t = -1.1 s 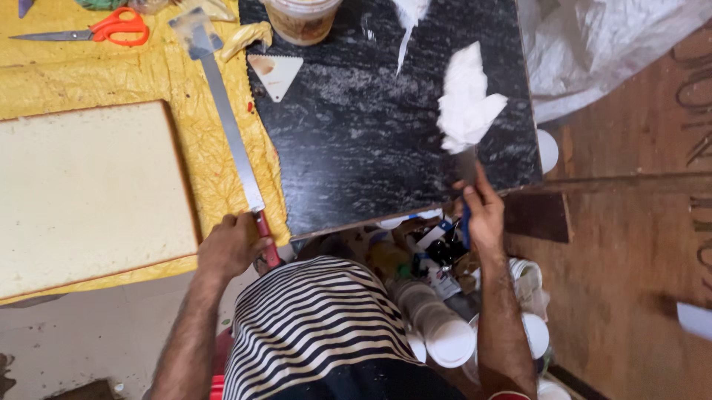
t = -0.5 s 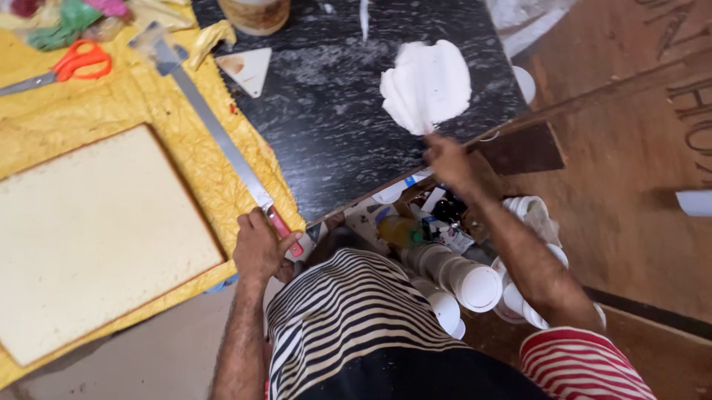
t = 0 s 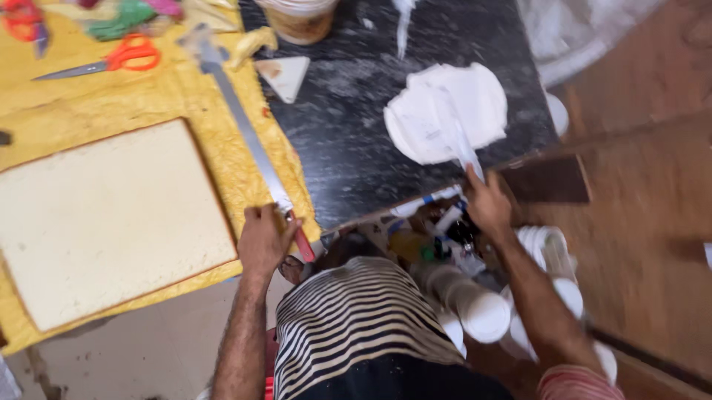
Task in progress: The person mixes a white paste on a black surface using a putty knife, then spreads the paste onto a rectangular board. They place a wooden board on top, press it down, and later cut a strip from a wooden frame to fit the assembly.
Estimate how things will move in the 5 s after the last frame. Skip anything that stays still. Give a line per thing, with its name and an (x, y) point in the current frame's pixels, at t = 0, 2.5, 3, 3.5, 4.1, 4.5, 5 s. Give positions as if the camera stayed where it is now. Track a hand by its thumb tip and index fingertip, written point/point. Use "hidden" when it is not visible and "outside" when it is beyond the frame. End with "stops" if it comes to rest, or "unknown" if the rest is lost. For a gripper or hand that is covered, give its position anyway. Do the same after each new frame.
palette knife with blue handle: (467, 158) (523, 95) stops
small yellow piping bag: (253, 43) (569, 107) (590, 112) (598, 115) (466, 167) (436, 172) (432, 190)
right hand: (468, 191)/(467, 163) (572, 100)/(582, 93) (585, 100)/(601, 106) (599, 100)/(606, 99) (467, 166)/(454, 151) (393, 193)/(391, 169) (398, 183)/(402, 173)

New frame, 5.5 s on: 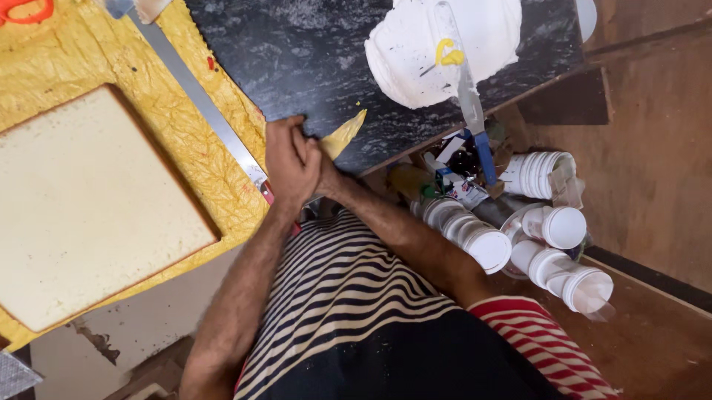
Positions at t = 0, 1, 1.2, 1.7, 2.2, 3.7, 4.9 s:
small yellow piping bag: (338, 138) (325, 140) (324, 136) (331, 140) hidden (314, 158) (462, 141)
left hand: (309, 143)/(297, 121) (289, 148)/(276, 132) (298, 149)/(285, 132) (314, 141)/(300, 123) (315, 125)/(299, 110) (316, 185)/(313, 164) (282, 209)/(274, 181)
right hand: (282, 174)/(287, 141) (273, 169)/(270, 155) (275, 176)/(275, 157) (282, 161)/(280, 143) (284, 137)/(272, 131) (325, 179)/(323, 135) (479, 137)/(519, 126)

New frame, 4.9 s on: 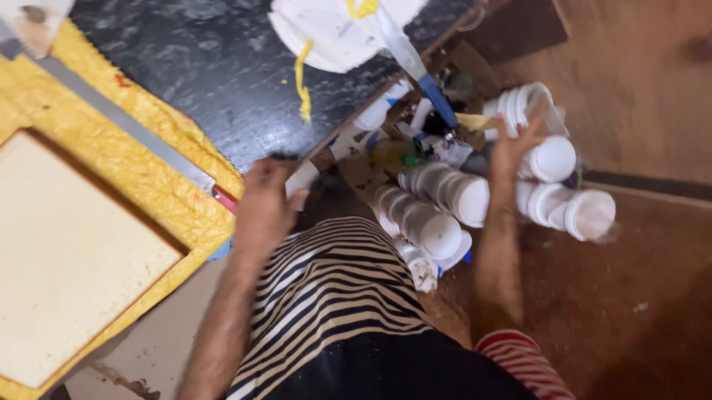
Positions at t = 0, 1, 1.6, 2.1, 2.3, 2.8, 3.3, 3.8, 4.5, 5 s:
palette knife with blue handle: (405, 52) (329, 86) (381, 75) (359, 116) (411, 46) (384, 81) (367, 83) (433, 47) (286, 30) (467, 30)
left hand: (303, 195)/(293, 168) (197, 180)/(194, 189) (189, 172)/(187, 184) (186, 172)/(184, 183) (188, 175)/(184, 185) (192, 177)/(188, 188) (179, 177)/(176, 188) (177, 176)/(176, 188) (183, 178)/(168, 171) (191, 161)/(180, 168)
right hand: (496, 114)/(536, 97) (354, 117)/(330, 88) (391, 104)/(384, 83) (388, 144)/(367, 126) (405, 82)/(404, 64) (376, 111)/(369, 105) (384, 106)/(375, 112) (430, 65)/(441, 37) (310, 90)/(308, 49) (473, 64)/(483, 36)

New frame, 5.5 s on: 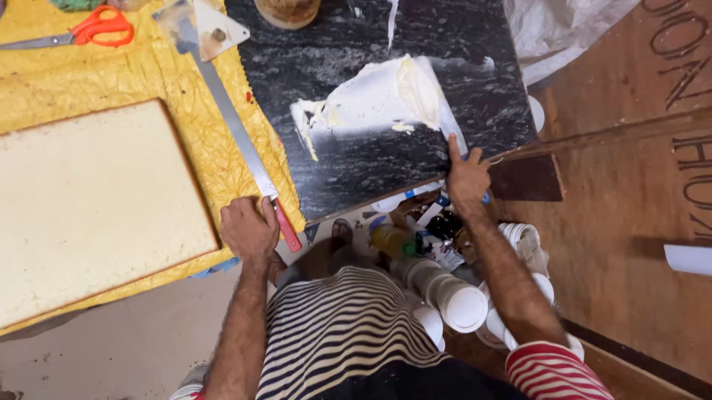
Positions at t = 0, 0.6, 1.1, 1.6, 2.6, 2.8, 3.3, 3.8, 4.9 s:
palette knife with blue handle: (452, 131) (408, 124) (350, 193) (410, 144) (354, 168) (447, 146) (344, 200) (454, 131) (390, 160)
left hand: (268, 204)/(255, 205) (254, 197)/(240, 200) (246, 196)/(233, 201) (253, 202)/(240, 207) (249, 198)/(237, 202) (250, 201)/(240, 204) (249, 202)/(239, 206) (248, 201)/(237, 205) (245, 208)/(235, 212)
right hand: (458, 173)/(450, 140) (403, 150)/(418, 135) (371, 220)/(361, 202) (405, 182)/(423, 166) (377, 209)/(381, 183) (441, 169)/(450, 148) (372, 237)/(375, 214) (455, 166)/(458, 140) (413, 203)/(398, 177)

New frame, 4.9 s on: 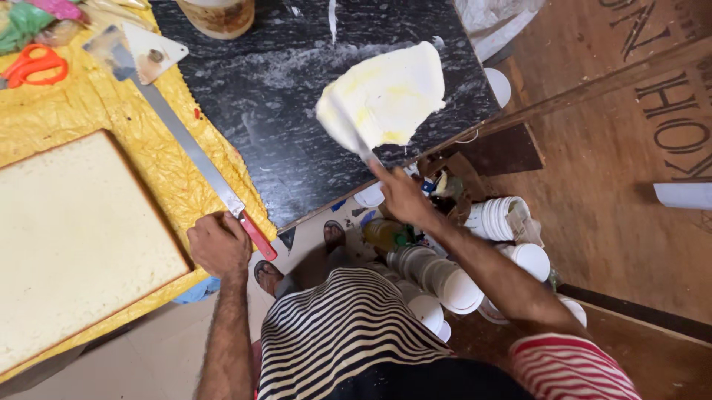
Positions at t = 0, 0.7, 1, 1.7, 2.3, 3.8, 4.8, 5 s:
palette knife with blue handle: (365, 152) (413, 127) (360, 164) (442, 124) (332, 217) (452, 172) (216, 176) (154, 191)
left hand: (230, 214)/(221, 219) (228, 218)/(218, 221) (222, 218)/(213, 222) (222, 208)/(212, 212) (242, 211)/(237, 214) (149, 188)/(100, 176) outside (14, 263)/outside
right hand: (392, 191)/(375, 167) (410, 155)/(405, 126) (387, 190)/(360, 167) (457, 158)/(454, 133) (343, 236)/(344, 211) (461, 202)/(463, 185) (223, 204)/(228, 182) (169, 224)/(174, 202)

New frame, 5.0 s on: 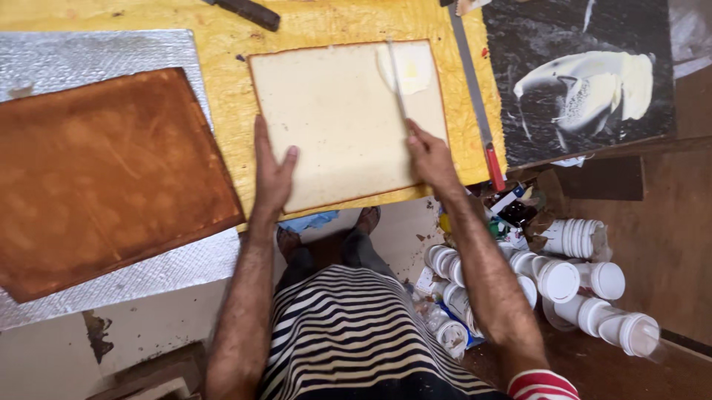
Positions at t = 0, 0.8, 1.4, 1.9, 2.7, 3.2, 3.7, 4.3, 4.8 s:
palette knife with blue handle: (403, 111) (345, 114) (286, 137) (484, 141) (599, 101) (534, 149) (494, 63) (454, 101) (339, 141)
left hand: (296, 150)/(260, 119) (274, 148)/(242, 121) (262, 148)/(229, 128) (237, 175)/(201, 166) (240, 131)/(229, 135) (336, 151)/(279, 96) (344, 161)/(294, 95) (346, 160)/(304, 91) (352, 145)/(294, 94)
right hand: (412, 143)/(410, 126) (362, 144)/(350, 117) (301, 173)/(294, 141) (484, 182)/(484, 164) (597, 118)/(600, 104) (545, 165)/(539, 147) (501, 102)/(502, 81) (450, 134)/(452, 107) (354, 176)/(350, 151)

